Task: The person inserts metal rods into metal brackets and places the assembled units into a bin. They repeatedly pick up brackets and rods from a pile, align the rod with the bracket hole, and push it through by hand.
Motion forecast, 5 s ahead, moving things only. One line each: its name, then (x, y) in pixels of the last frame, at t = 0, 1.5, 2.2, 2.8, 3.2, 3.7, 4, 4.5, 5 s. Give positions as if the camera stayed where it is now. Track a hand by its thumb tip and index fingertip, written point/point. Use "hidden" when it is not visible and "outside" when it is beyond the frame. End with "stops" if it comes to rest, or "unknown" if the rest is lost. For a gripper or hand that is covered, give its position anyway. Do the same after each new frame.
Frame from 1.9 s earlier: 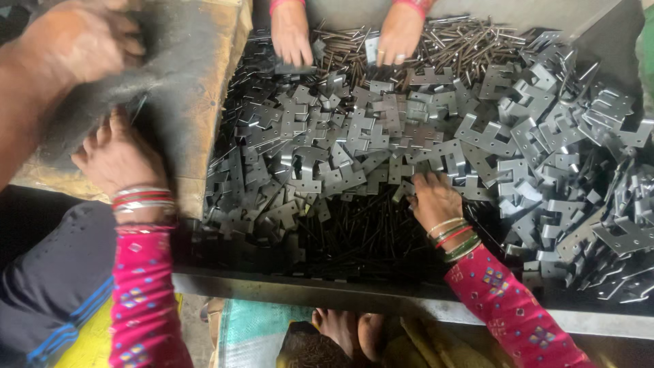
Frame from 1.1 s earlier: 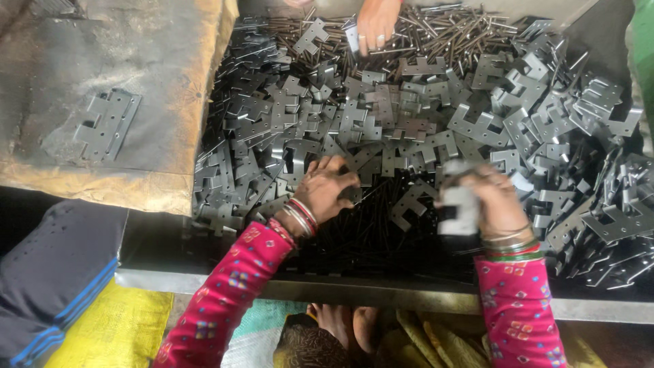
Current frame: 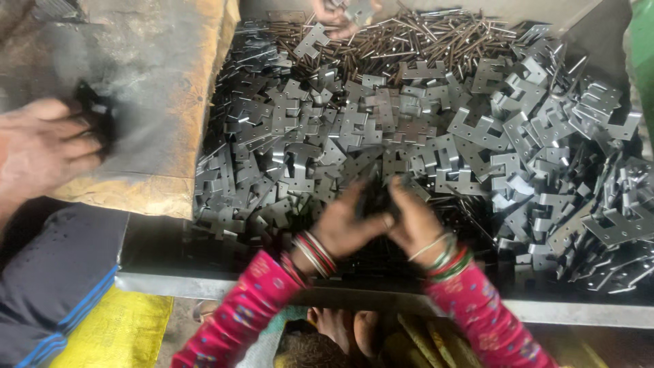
notched steel hinge bracket: (382, 196) (108, 120) stops
tabbed steel hinge bracket: (366, 194) (97, 120) stops
notched steel hinge bracket: hidden (392, 197) (423, 195) (48, 79) (64, 116) stops
tabbed steel hinge bracket: hidden (323, 181) (339, 174) (45, 87) (54, 120) stops
notched steel hinge bracket: hidden hidden hidden hidden (445, 165) (455, 191) (379, 213) (443, 195) (326, 203)
tabbed steel hinge bracket: hidden hidden hidden hidden hidden (309, 161) (330, 171) (308, 160) (319, 204)
thin metal rod: hidden hidden hidden hidden hidden hidden hidden (423, 209) (324, 194)
left hand: (374, 214)/(370, 187) (318, 174)/(310, 158) (340, 194)/(336, 168) (39, 115)/(29, 85) (220, 143)/(220, 139) (325, 192)/(331, 182) (322, 204)/(335, 168) (292, 148)/(315, 143) (331, 215)/(333, 191)
right hand: (398, 184)/(381, 183) (384, 210)/(379, 197) (419, 179)/(404, 175) (447, 162)/(469, 157) (435, 171)/(442, 167) (487, 158)/(446, 171) (392, 215)/(381, 207) (439, 173)/(424, 171) (458, 174)/(480, 158)

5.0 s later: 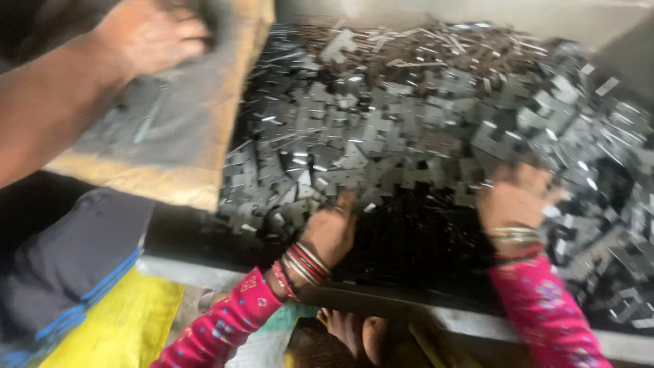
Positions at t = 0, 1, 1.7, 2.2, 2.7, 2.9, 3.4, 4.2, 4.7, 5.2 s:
notched steel hinge bracket: (347, 204) (179, 117) (179, 117) (179, 117) (179, 117) hidden hidden hidden hidden hidden
tabbed steel hinge bracket: (340, 204) (167, 118) (167, 118) (167, 118) (167, 118) hidden hidden hidden hidden hidden
thin metal rod: (347, 195) (149, 148) (149, 148) (149, 148) hidden hidden hidden hidden hidden hidden
notched steel hinge bracket: hidden (546, 201) (395, 200) (459, 212) (367, 191) (372, 193) (178, 100) (156, 93) hidden hidden
tabbed steel hinge bracket: hidden hidden (324, 159) (334, 160) (359, 187) (363, 196) (163, 103) hidden hidden hidden
notched steel hinge bracket: hidden hidden hidden hidden hidden hidden (474, 185) (441, 200) (418, 206) (476, 216)
tabbed steel hinge bracket: hidden hidden hidden hidden hidden hidden hidden hidden (328, 158) (327, 172)
left hand: (350, 217)/(353, 193) (303, 168)/(307, 155) (318, 158)/(315, 145) (326, 172)/(332, 151) (353, 202)/(352, 179) (350, 212)/(353, 189) (169, 122)/(150, 94) (349, 188)/(352, 180) (341, 189)/(348, 170) (313, 145)/(330, 154)
right hand: (479, 186)/(504, 172) (557, 198)/(547, 201) (406, 208)/(403, 195) (462, 188)/(452, 182) (448, 177)/(466, 153) (456, 172)/(466, 164) (492, 185)/(486, 181) (436, 207)/(436, 195) (427, 218)/(425, 199) (485, 184)/(468, 180)

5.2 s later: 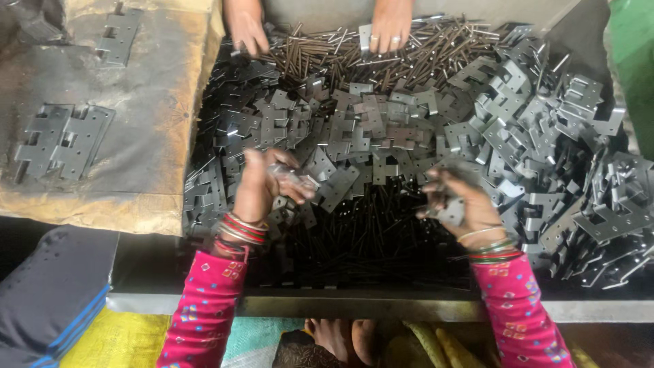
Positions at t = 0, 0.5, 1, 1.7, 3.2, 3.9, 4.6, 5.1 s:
notched steel hinge bracket: (448, 204) (356, 196) (82, 122) (95, 143) hidden hidden hidden hidden
tabbed steel hinge bracket: (293, 179) (345, 192) (72, 126) (72, 152) hidden hidden hidden hidden
notched steel hinge bracket: hidden hidden (473, 188) (495, 196) (331, 186) (75, 155) hidden hidden
tabbed steel hinge bracket: hidden hidden hidden (322, 167) (322, 190) (61, 160) hidden hidden
notched steel hinge bracket: hidden hidden hidden hidden hidden (423, 199) (413, 201) (395, 209)
left hand: (272, 155)/(292, 162) (343, 212)/(340, 191) (80, 146)/(55, 124) (338, 206)/(339, 187) (316, 211)/(314, 181) (191, 167)/(174, 155) (338, 189)/(349, 178) (338, 180)/(335, 174)
right hand: (450, 172)/(434, 171) (365, 217)/(374, 185) (476, 194)/(487, 175) (517, 171)/(502, 175) (417, 197)/(433, 177) (420, 207)/(427, 196) (408, 212)/(413, 203) (399, 229)/(404, 218)

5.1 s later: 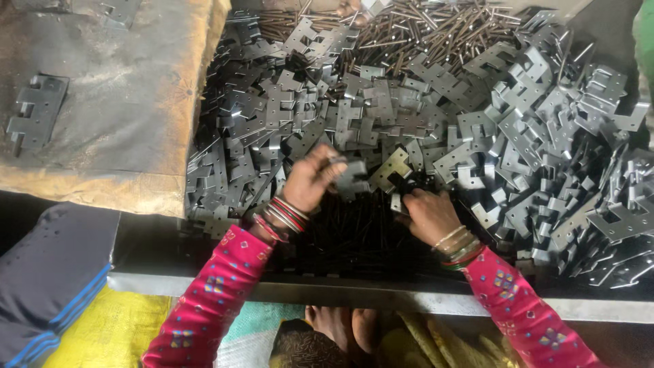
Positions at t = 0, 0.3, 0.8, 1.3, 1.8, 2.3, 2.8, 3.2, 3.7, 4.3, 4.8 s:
notched steel hinge bracket: (401, 199) (493, 171) (377, 193) (70, 88) (72, 127) stops
tabbed steel hinge bracket: (349, 178) (305, 155) (366, 195) (67, 96) (61, 130) stops
thin metal rod: hidden (429, 189) hidden hidden hidden (55, 161) (55, 161) (55, 161) hidden hidden hidden
notched steel hinge bracket: hidden hidden hidden hidden (460, 175) (484, 179) (434, 183) (413, 184) (464, 168) (375, 174) (115, 94)
tabbed steel hinge bracket: hidden hidden hidden hidden hidden (387, 163) (370, 179) (358, 175) (351, 168) (361, 179) (105, 101)
left hand: (345, 167)/(342, 161) (299, 141)/(303, 134) (368, 215)/(365, 179) (77, 134)/(56, 95) (335, 177)/(336, 166) (388, 178)/(385, 162) (364, 182)/(358, 179) (361, 168)/(356, 165) (356, 165)/(355, 160) (363, 201)/(360, 171) (105, 125)/(80, 85)
right hand: (404, 220)/(410, 209) (472, 174)/(467, 179) (376, 187)/(372, 173) (436, 186)/(451, 159) (495, 169)/(490, 159) (492, 177)/(482, 172) (431, 186)/(430, 177) (420, 196)/(419, 180) (441, 169)/(452, 160) (388, 182)/(383, 176) (437, 178)/(432, 159)

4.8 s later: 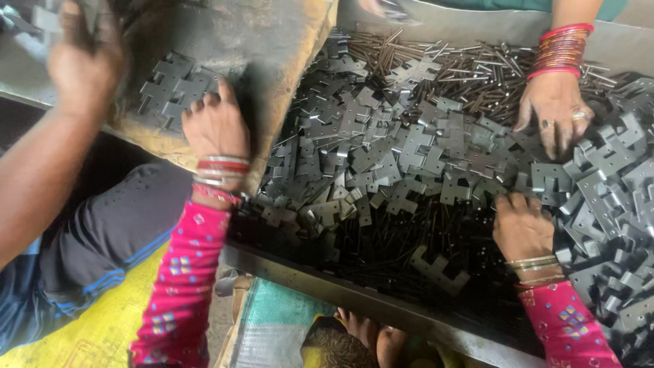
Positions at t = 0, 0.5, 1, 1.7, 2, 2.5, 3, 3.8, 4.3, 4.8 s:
notched steel hinge bracket: (235, 80) (235, 103) stops
tabbed steel hinge bracket: (225, 84) (216, 107) stops
notched steel hinge bracket: hidden (612, 224) (491, 216) (484, 213) (583, 217) (438, 210) (428, 203) (429, 196) (415, 175) (233, 46)
tabbed steel hinge bracket: hidden hidden hidden (411, 155) (378, 148) (429, 210) (412, 198) (421, 197) (404, 176) (224, 48)
left hand: (223, 104)/(216, 67) (416, 206)/(420, 191) (446, 205)/(453, 197) (402, 157)/(395, 138) (379, 141)/(380, 127) (431, 235)/(432, 201) (402, 207)/(404, 194) (425, 226)/(413, 191) (395, 190)/(406, 171) (220, 53)/(214, 31)
right hand: (501, 220)/(500, 200) outside/(606, 206) (489, 229)/(501, 218) (494, 229)/(493, 213) (553, 202)/(558, 204) (452, 198)/(441, 189) (423, 207)/(415, 201) (436, 195)/(430, 184) (436, 209)/(441, 183) (440, 211)/(440, 192)

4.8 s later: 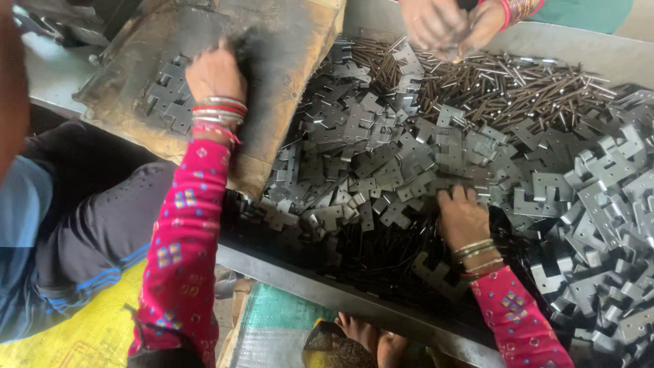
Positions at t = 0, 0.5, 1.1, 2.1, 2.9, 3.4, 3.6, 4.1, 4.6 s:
notched steel hinge bracket: hidden (485, 206) (497, 220) (436, 232) (437, 234) (490, 236) (433, 219) (231, 81) (230, 110)
tabbed steel hinge bracket: hidden hidden (398, 168) (383, 182) (379, 175) (410, 197) (424, 218) (220, 84) (220, 110)
left hand: (227, 56)/(222, 34) (400, 191)/(397, 183) (409, 190)/(407, 178) (389, 168)/(390, 166) (386, 161)/(388, 162) (428, 182)/(429, 166) (431, 239)/(432, 202) (228, 110)/(222, 76) (426, 204)/(429, 187)
right hand: (442, 217)/(442, 198) (499, 199)/(504, 194) (513, 198)/(490, 196) (455, 245)/(443, 230) (452, 244)/(442, 230) (493, 213)/(478, 203) (445, 206)/(432, 192) (499, 222)/(508, 207) (587, 216)/(582, 223)

